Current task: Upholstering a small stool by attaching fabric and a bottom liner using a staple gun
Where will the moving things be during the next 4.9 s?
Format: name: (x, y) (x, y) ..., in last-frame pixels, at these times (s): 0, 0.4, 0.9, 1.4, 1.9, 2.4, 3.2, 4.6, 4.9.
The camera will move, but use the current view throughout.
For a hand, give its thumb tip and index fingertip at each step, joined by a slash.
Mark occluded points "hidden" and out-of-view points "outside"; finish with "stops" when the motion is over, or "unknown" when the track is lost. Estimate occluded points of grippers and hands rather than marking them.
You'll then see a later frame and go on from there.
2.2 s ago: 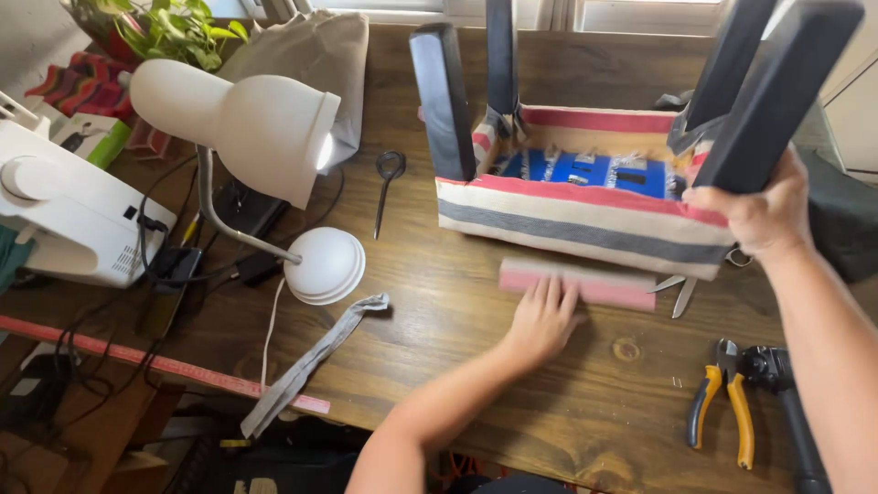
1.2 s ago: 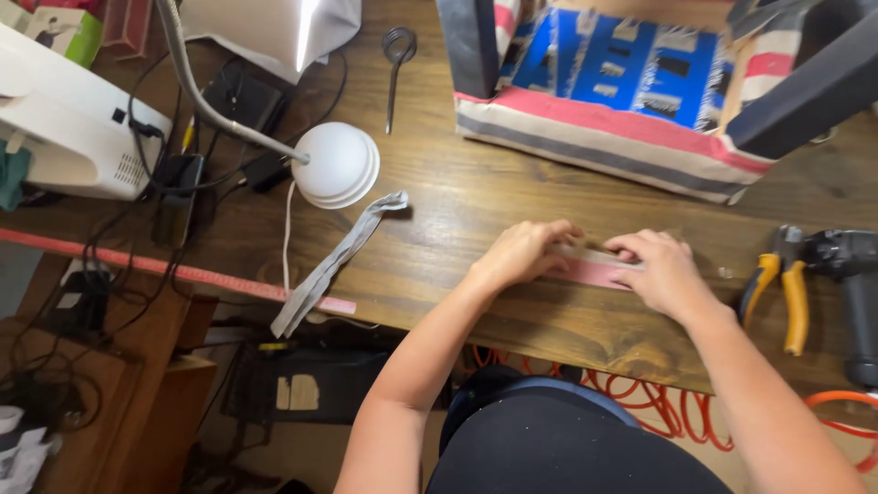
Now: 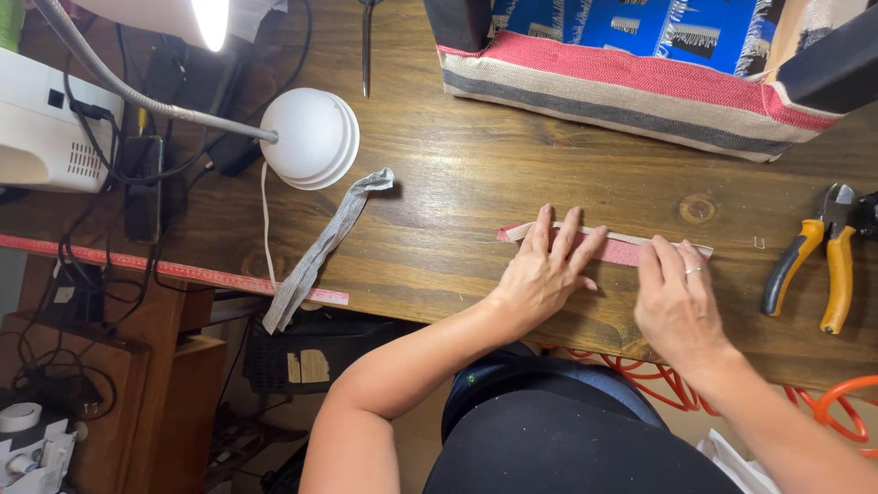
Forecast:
left hand: (594, 285)/(598, 227) (567, 280)/(579, 229) (566, 263)/(579, 235) (566, 254)/(574, 236) (578, 238)/(581, 235) (572, 253)/(591, 241) (628, 308)/(628, 238) (625, 361)/(637, 250) (599, 286)/(605, 242)
right hand: (658, 274)/(640, 244) (651, 280)/(654, 245) (674, 274)/(658, 264) (675, 263)/(667, 267) (672, 255)/(674, 255) (670, 258)/(676, 256) (667, 261)/(652, 242) (618, 278)/(647, 239) (621, 275)/(648, 242)

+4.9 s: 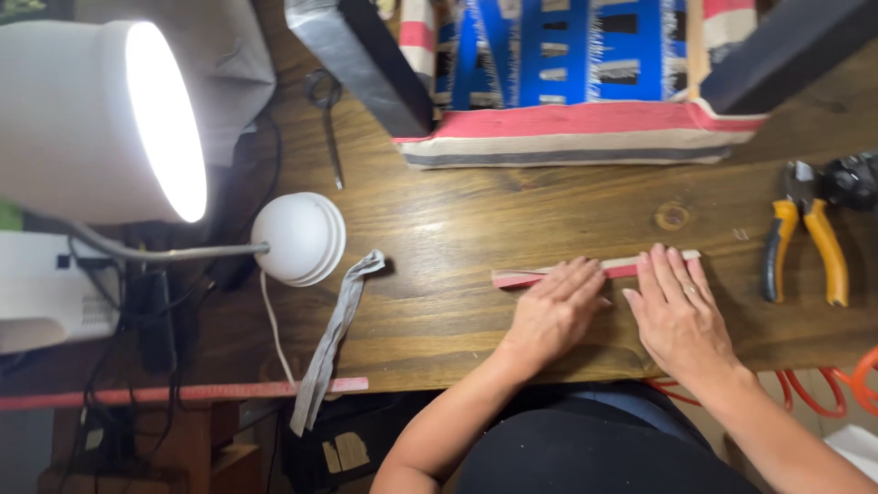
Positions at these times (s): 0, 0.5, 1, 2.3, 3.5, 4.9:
red and beige fabric strip: (599, 269) (586, 269) (584, 271) (580, 271) (580, 264) (536, 288)
left hand: (606, 312)/(599, 269) (526, 278)/(515, 273) (518, 282)/(517, 286) (511, 286)/(519, 277) (536, 288)/(535, 273) (470, 326)/(465, 321)
right hand: (624, 295)/(640, 258) (619, 298)/(623, 258) (624, 266)/(626, 261) (613, 276)/(581, 274) (603, 262)/(605, 250) (611, 278)/(602, 266)

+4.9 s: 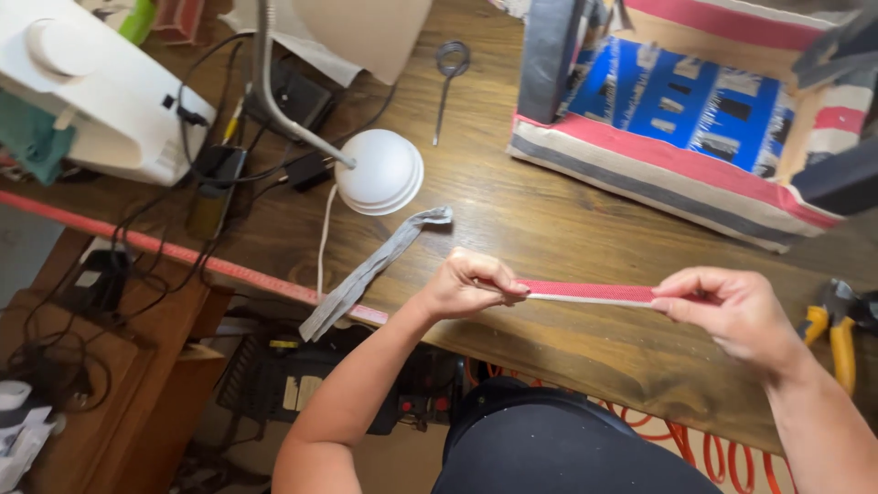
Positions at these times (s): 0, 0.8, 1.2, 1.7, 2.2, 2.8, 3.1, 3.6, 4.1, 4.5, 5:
red and beige fabric strip: (593, 292) (603, 280) (614, 252) (576, 332) (594, 331) (594, 330) (590, 330) (589, 327) (590, 327) (599, 339) (604, 353)
left hand: (522, 301)/(519, 295) (533, 286)/(530, 286) (568, 327)/(569, 322) (526, 284)/(532, 282) (583, 277)/(586, 274) (595, 321)/(585, 276) (595, 318)/(594, 262) (602, 332)/(590, 260) (607, 336)/(596, 262) (615, 375)/(610, 294) (605, 400)/(618, 335)
right hand: (660, 311)/(657, 298) (674, 292)/(676, 270) (664, 196)/(676, 166) (647, 403)/(633, 406) (621, 413)/(599, 407) (576, 404)/(585, 400) (591, 388)/(610, 383) (587, 388)/(609, 380) (583, 382)/(585, 387) (583, 376)/(577, 386) (578, 376)/(571, 382)

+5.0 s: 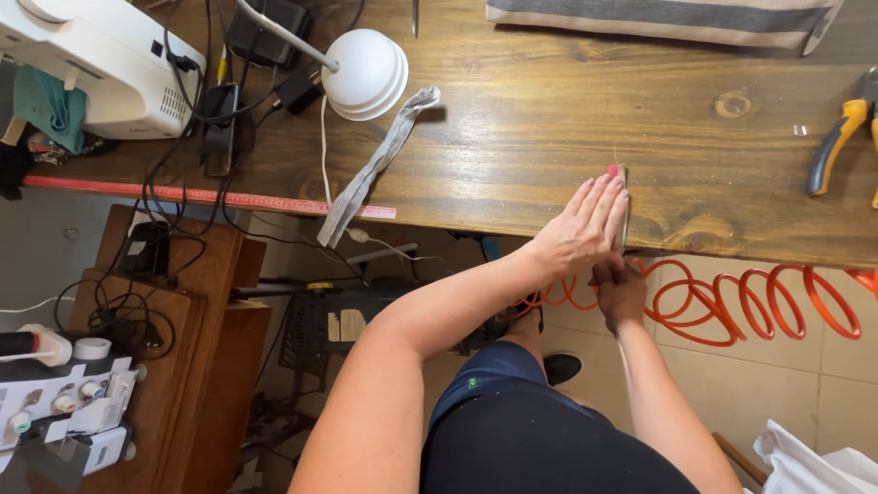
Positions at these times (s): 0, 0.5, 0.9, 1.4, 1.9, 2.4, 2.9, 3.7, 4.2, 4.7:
red and beige fabric strip: (621, 226) (625, 224) (628, 221) (625, 236) (630, 203) (636, 197) (665, 209) (581, 138) (518, 78) outside
left hand: (625, 268)/(628, 193) (621, 244)/(635, 219) (632, 246)/(635, 226) (647, 213)/(643, 192) (659, 161)/(656, 136) (649, 143)/(648, 126) (628, 189)/(648, 163) (637, 161)/(656, 155) (502, 63)/(514, 60) outside
right hand: (601, 261)/(595, 269) (601, 276)/(591, 280) (600, 279)/(590, 283) (598, 262)/(589, 272) (613, 257)/(605, 271) (631, 263)/(621, 278) (692, 261)/(685, 263) (643, 187)/(648, 155) (576, 105)/(573, 99) (545, 6)/(553, 1)

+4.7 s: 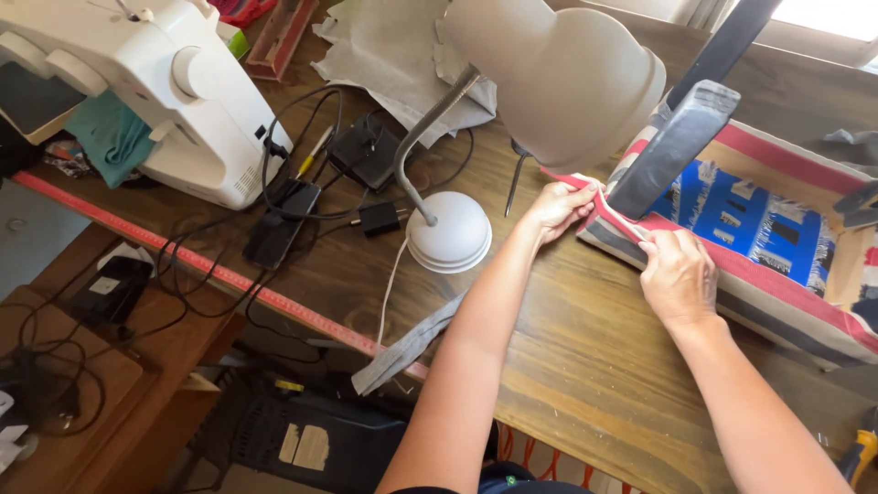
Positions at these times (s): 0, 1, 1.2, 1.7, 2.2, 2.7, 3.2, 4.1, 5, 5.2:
small stool with striped fabric and dark legs: (741, 226) (741, 226) (743, 226) (733, 255) stops
red and beige fabric strip: (606, 210) (602, 218) (605, 242) (648, 273) (648, 260) (646, 272) (640, 275) (612, 287) (625, 291) (629, 300)
left hand: (597, 186)/(599, 187) (614, 178)/(621, 183) (616, 203)/(621, 202) (632, 253)/(622, 250) (654, 264)/(650, 257) (650, 282)/(639, 260) (643, 258)/(639, 252) (673, 249)/(659, 233) (677, 302)/(643, 254) (678, 301)/(644, 256)
right hand: (645, 243)/(652, 242) (644, 220)/(632, 218) (645, 244)/(641, 236) (644, 280)/(637, 274) (638, 293)/(638, 281) (646, 291)/(652, 282) (650, 291)/(677, 269) (647, 279)/(645, 270) (644, 294)/(662, 293) (640, 280)/(664, 284)

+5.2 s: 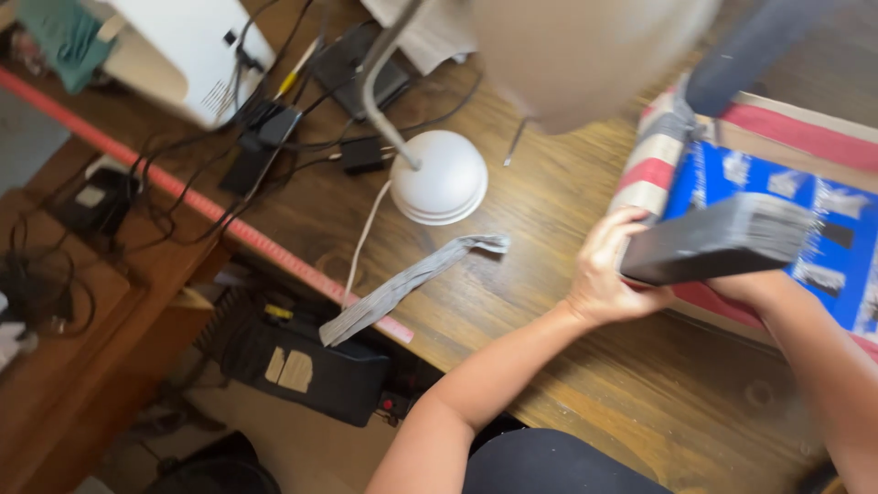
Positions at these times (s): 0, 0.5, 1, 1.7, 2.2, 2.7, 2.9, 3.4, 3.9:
small stool with striped fabric and dark legs: (768, 226) (768, 226) (768, 226) (768, 226) (768, 226) (752, 238) (760, 238) (772, 248) (801, 227)
red and beige fabric strip: (626, 279) (636, 228) (666, 229) (662, 220) (693, 226) (671, 220) (662, 222) (667, 229) (681, 228)
black pneumatic staple gun: hidden hidden hidden hidden hidden outside outside outside (861, 298)
left hand: (680, 290)/(651, 233) (624, 264)/(609, 221) (691, 259)/(668, 220) (689, 253)/(675, 234) (696, 252)/(674, 218) (670, 235)/(652, 190) (642, 219)/(637, 187) (657, 260)/(644, 226) (689, 236)/(671, 204)
right hand: (643, 258)/(671, 265) (653, 240)/(657, 239) (669, 238)/(658, 238) (639, 244)/(647, 244) (703, 261)/(697, 243) outside outside outside (828, 297)/(821, 330)

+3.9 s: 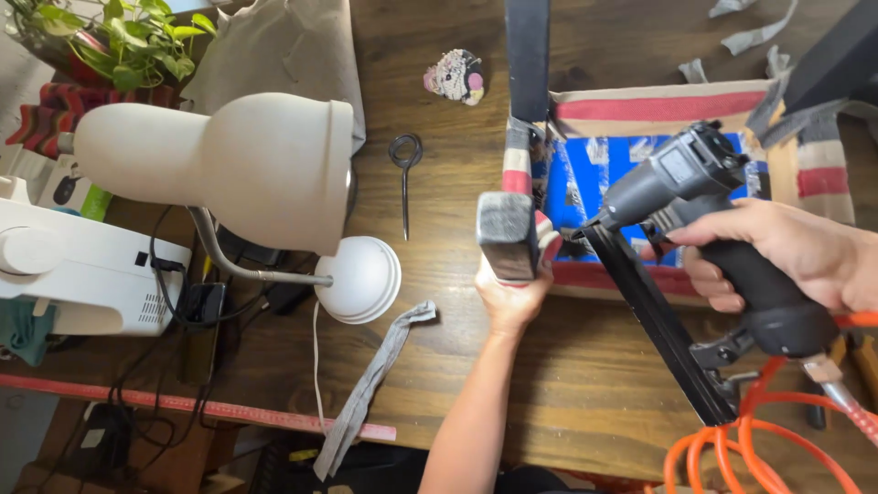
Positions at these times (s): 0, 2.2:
small stool with striped fabric and dark legs: (665, 172) (650, 199)
red and beige fabric strip: (546, 237) (522, 304)
left hand: (555, 241)/(528, 221) (578, 283)/(524, 252)

